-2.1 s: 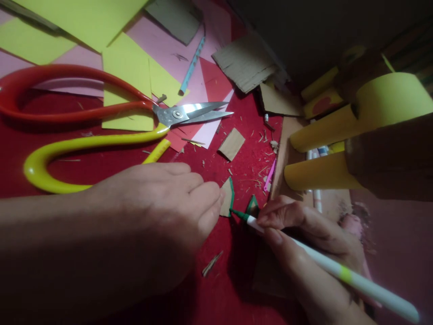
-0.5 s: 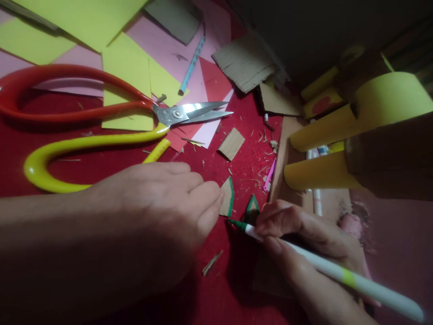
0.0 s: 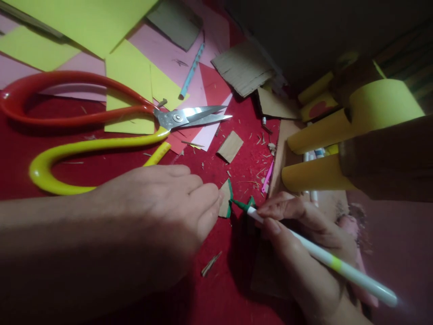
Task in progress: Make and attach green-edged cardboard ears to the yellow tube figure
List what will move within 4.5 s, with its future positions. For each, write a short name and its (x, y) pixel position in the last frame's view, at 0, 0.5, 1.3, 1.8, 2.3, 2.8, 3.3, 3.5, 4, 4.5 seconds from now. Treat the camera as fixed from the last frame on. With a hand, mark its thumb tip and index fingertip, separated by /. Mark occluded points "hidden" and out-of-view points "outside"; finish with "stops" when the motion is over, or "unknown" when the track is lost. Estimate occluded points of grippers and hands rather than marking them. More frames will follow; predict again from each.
white marker with green tip: (314, 250) (312, 250) (310, 246) (308, 243) (312, 239) (308, 233) (292, 228) stops
left hand: (188, 216)/(211, 217) (188, 214)/(206, 215) (190, 221)/(210, 218) (202, 206)/(208, 213) (208, 208)/(206, 217) (208, 209)/(227, 198) (209, 212)/(220, 210) (213, 212)/(219, 209) (213, 218)/(216, 209) (209, 218)/(226, 200)
right hand: (252, 217)/(260, 229) (244, 228)/(258, 226) (261, 218)/(265, 218) (260, 208)/(261, 215) (258, 204)/(262, 207) (263, 202)/(265, 203) (247, 202)/(250, 205) (242, 200)/(245, 204) (245, 201)/(246, 209) (245, 199)/(246, 203)

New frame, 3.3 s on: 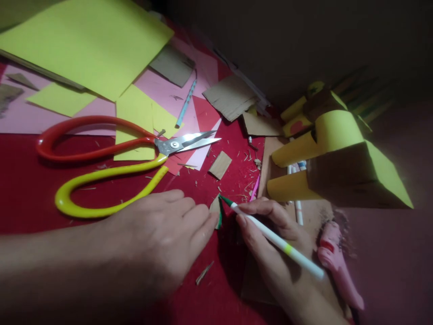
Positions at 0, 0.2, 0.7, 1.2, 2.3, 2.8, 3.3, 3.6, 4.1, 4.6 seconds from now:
left hand: (202, 225)/(212, 223) (205, 226)/(212, 222) (206, 231)/(210, 222) (202, 231)/(218, 214) (205, 229)/(210, 224) (207, 233)/(219, 212) (205, 233)/(203, 238) (203, 228)/(202, 235) (204, 228)/(208, 225) (205, 229)/(205, 230)
right hand: (236, 215)/(237, 217) (232, 213)/(234, 216) (234, 214)/(234, 222) (234, 212)/(234, 216) (233, 214)/(233, 220) (234, 212)/(233, 218) (227, 223)/(227, 226) (230, 221)/(229, 226) (232, 213)/(232, 220) (233, 215)/(232, 220)

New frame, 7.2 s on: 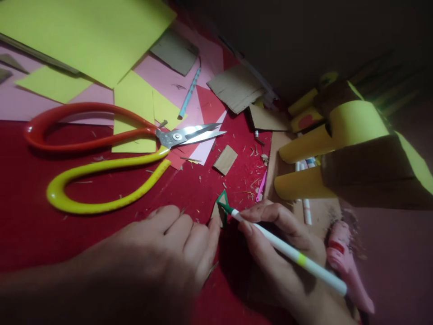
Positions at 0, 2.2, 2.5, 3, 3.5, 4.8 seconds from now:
left hand: (202, 245)/(217, 218) (189, 261)/(219, 223) (195, 268)/(215, 229) (195, 268)/(215, 230) (194, 264)/(216, 227) unknown
right hand: (236, 220)/(237, 227) (240, 221)/(243, 224) (236, 226)/(236, 236) (236, 226)/(236, 239) (234, 226)/(234, 234) (237, 222)/(237, 228)

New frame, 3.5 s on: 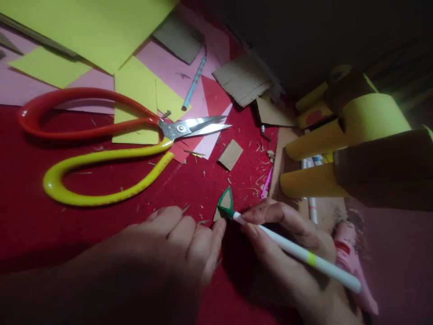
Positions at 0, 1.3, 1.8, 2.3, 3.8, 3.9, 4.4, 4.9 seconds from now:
white marker with green tip: (290, 247) (295, 245) (295, 250) (294, 252) (318, 252) (317, 255) (297, 258) (291, 261)
right hand: (238, 222)/(239, 231) (241, 218)/(242, 225) (240, 223)/(240, 236) (243, 223)/(244, 240) (259, 222)/(269, 232) (257, 223)/(263, 235) (241, 227)/(245, 238) (235, 230)/(239, 242)

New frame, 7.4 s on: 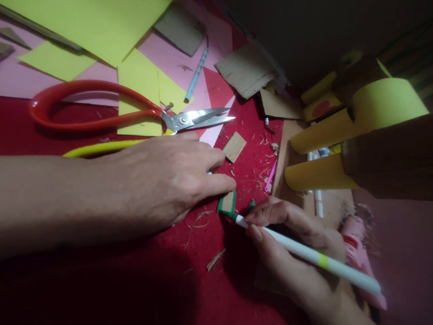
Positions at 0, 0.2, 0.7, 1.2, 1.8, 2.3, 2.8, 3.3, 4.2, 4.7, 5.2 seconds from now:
white marker with green tip: (302, 251) (304, 246) (305, 243) (303, 253) (326, 247) (325, 249) (316, 239) (313, 235) (295, 224) (294, 227) (295, 229)
left hand: (198, 177)/(216, 196) (199, 177)/(217, 196) (200, 177)/(215, 194) (202, 174)/(217, 195) (203, 176)/(215, 197) (214, 176)/(222, 190) (209, 162)/(224, 183) (212, 171)/(223, 195) (216, 201)/(220, 206) (219, 197)/(223, 203) (217, 201)/(219, 207)
right hand: (241, 223)/(249, 239) (241, 220)/(247, 233) (243, 217)/(247, 229) (242, 224)/(247, 240) (260, 218)/(269, 231) (260, 218)/(264, 236) (259, 209)/(259, 221) (250, 210)/(255, 219) (247, 199)/(248, 203) (246, 200)/(246, 205) (247, 203)/(247, 207)

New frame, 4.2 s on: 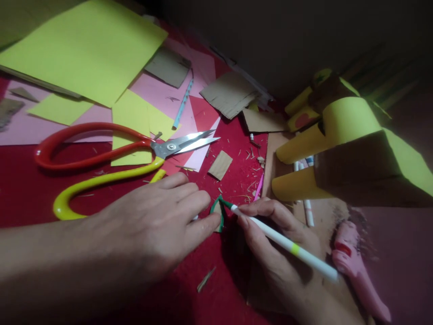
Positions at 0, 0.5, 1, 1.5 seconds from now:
right hand: (236, 215)/(236, 220) (235, 217)/(234, 222) (236, 219)/(235, 224) (238, 219)/(245, 216)

